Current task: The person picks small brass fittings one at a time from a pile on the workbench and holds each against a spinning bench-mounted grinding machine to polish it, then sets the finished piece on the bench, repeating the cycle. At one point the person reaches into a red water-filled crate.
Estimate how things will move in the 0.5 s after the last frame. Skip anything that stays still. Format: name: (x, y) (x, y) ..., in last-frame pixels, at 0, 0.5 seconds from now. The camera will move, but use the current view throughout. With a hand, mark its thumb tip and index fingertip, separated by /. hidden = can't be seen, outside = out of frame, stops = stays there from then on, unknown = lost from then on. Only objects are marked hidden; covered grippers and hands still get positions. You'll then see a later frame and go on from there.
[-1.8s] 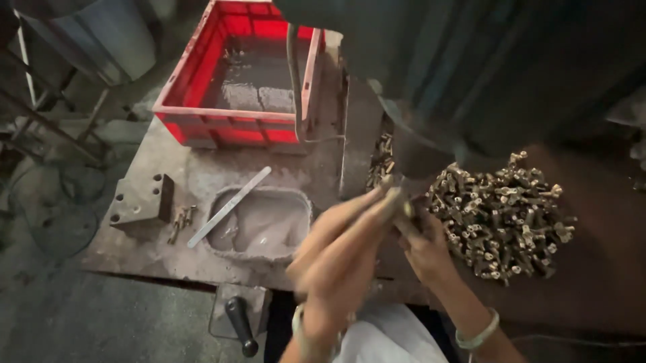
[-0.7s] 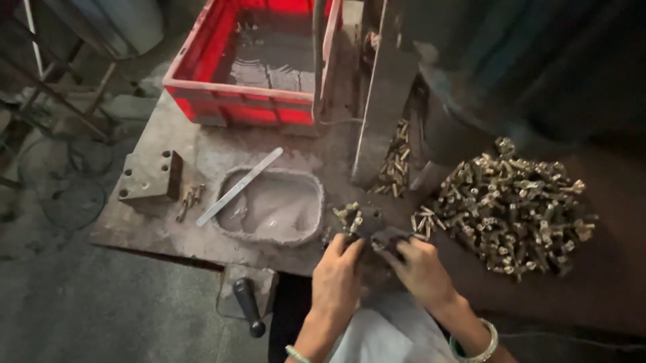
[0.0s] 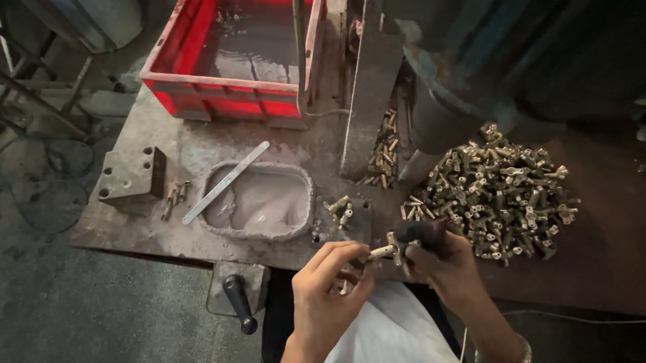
tapered brass pin: (382, 252) (359, 270)
left hand: (371, 268)/(365, 251) (358, 282)/(350, 274)
right hand: (411, 249)/(407, 238) (393, 248)/(401, 233)

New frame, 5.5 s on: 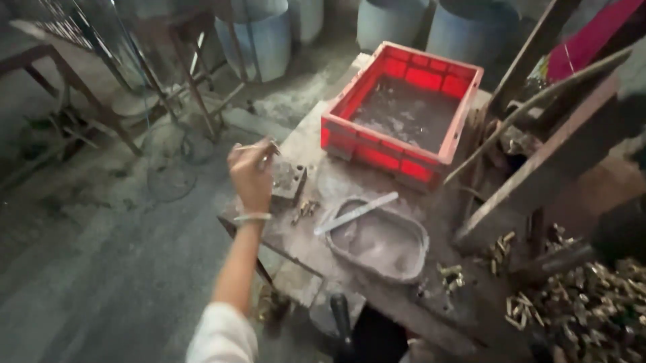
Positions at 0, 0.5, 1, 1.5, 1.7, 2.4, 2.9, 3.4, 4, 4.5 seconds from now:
brass valve body: hidden hidden hidden (312, 269) (311, 269) (472, 307) (459, 314) (444, 302) (523, 278) (542, 265)
dark rag: hidden hidden (385, 295) (304, 269) (305, 268) (493, 317) (465, 324) (460, 313) (540, 296) (558, 283)
tapered brass pin: (275, 148) (273, 181) (272, 217) hidden hidden hidden hidden (418, 263) (487, 264) hidden
left hand: (274, 156)/(273, 144) (280, 160)/(281, 153) (271, 221)/(269, 213) (307, 304)/(305, 285) (310, 309)/(308, 287) (398, 255)/(401, 252) (401, 257)/(406, 250) (408, 260)/(410, 254) (468, 283)/(484, 267) (387, 306)/(389, 288)

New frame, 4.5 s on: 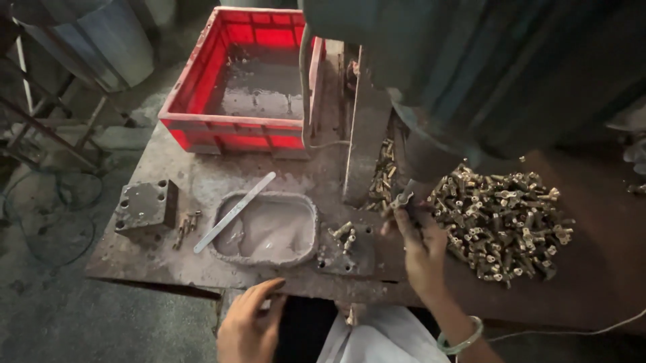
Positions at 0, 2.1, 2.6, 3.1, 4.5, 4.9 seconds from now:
brass valve body: (402, 200) (405, 200) (402, 200) (404, 203) (399, 206) (387, 236)
dark rag: (418, 212) (419, 214) (420, 213) (422, 219) (417, 217) (408, 241)
tapered brass pin: hidden hidden hidden hidden (361, 238) (373, 227)
right hand: (406, 211)/(397, 205) (402, 214)/(393, 208) (404, 213)/(395, 211) (405, 214)/(399, 210) (402, 218)/(393, 215) (400, 240)/(396, 220)

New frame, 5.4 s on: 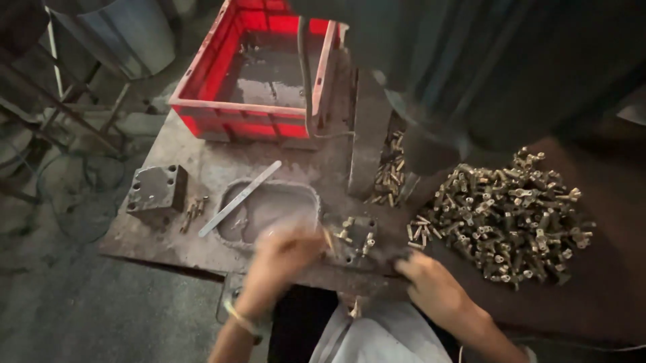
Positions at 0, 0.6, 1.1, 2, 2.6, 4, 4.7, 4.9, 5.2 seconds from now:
brass valve body: (400, 217) (411, 200) (403, 198) (410, 186) (400, 201) (407, 200) stops
dark rag: (389, 258) (430, 214) (425, 205) (430, 185) (419, 197) (423, 205) (421, 197) (425, 200) (427, 207)
tapered brass pin: hidden hidden hidden hidden hidden (325, 250) (348, 234) (355, 230) (365, 223)
left hand: (316, 248)/(319, 240) (413, 217)/(408, 190) (453, 257)/(457, 239) (380, 266)/(391, 240) (421, 265)/(424, 260) (317, 260)/(320, 251) (354, 258)/(347, 252) (361, 230)/(349, 224) (361, 232)/(354, 223)
right hand: (411, 289)/(398, 268) (411, 224)/(406, 212) (407, 208)/(400, 204) (415, 201)/(400, 202) (407, 216)/(396, 207) (404, 216)/(392, 207) (420, 205)/(411, 197) (406, 212)/(394, 206) (414, 208)/(406, 203)

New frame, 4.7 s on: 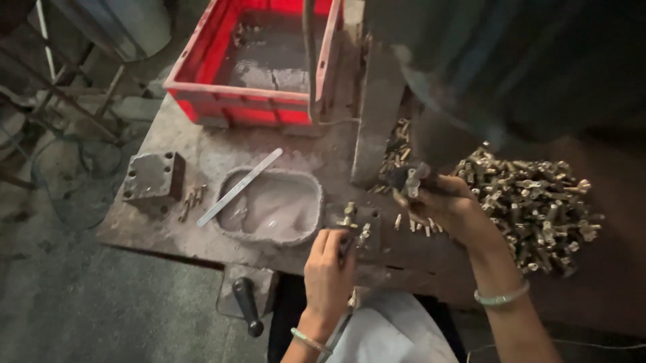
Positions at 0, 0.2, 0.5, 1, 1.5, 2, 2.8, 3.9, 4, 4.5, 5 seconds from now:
brass valve body: (412, 184) (413, 182) (415, 182) (408, 185) (400, 190) (376, 207) hidden hidden hidden (403, 232) (402, 247)
dark rag: (426, 184) (432, 187) (434, 194) (425, 203) (423, 197) (390, 204) (393, 198) (395, 202) (401, 204) (423, 218) (426, 234)
tapered brass pin: (350, 222) (356, 218) (365, 211) hidden hidden hidden hidden hidden hidden (376, 232) (382, 247)
left hand: (356, 246)/(349, 240) (364, 217)/(351, 211) (363, 219)/(356, 209) (399, 217)/(410, 194) (353, 228)/(358, 208) (358, 226)/(356, 211) (365, 217)/(366, 201) (370, 219)/(369, 208) (373, 221)/(368, 208) (357, 249)/(354, 234) (361, 263)/(358, 245)
right hand: (425, 192)/(416, 184) (411, 199)/(399, 193) (420, 195)/(412, 190) (415, 215)/(414, 200) (411, 211)/(416, 211) (387, 218)/(390, 212) (393, 208)/(397, 202) (390, 215)/(391, 204) (394, 218)/(390, 208) (421, 227)/(417, 222) (424, 248)/(418, 240)

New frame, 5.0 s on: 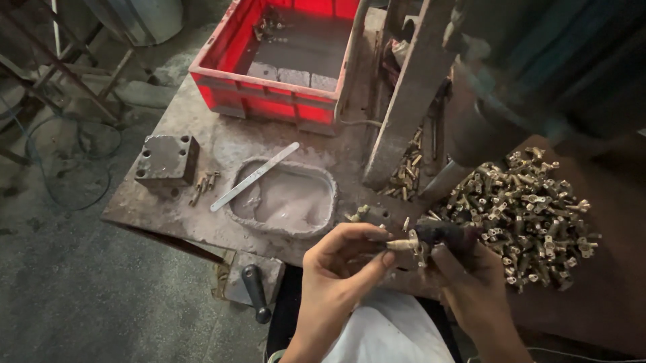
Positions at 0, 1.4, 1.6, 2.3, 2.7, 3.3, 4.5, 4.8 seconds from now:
brass valve body: (417, 247) (470, 293) (481, 289) (406, 234) (387, 234) (373, 217) (428, 182) (430, 188)
dark rag: (442, 237) (480, 305) (482, 297) (398, 240) (400, 244) (388, 226) (442, 197) (446, 203)
tapered brass pin: (400, 245) (328, 154) stops
left hand: (389, 255)/(386, 238) (422, 232)/(417, 226) (446, 253)/(450, 235) (314, 218)/(317, 206) (314, 217)/(320, 208) (361, 222)/(368, 214) (359, 252)/(378, 219) (365, 230)/(364, 204)
right hand: (439, 250)/(433, 242) (470, 305)/(468, 293) (483, 298)/(480, 288) (419, 242)/(411, 236) (395, 238)/(384, 234) (375, 238)/(377, 231) (430, 193)/(421, 189) (426, 201)/(420, 195)

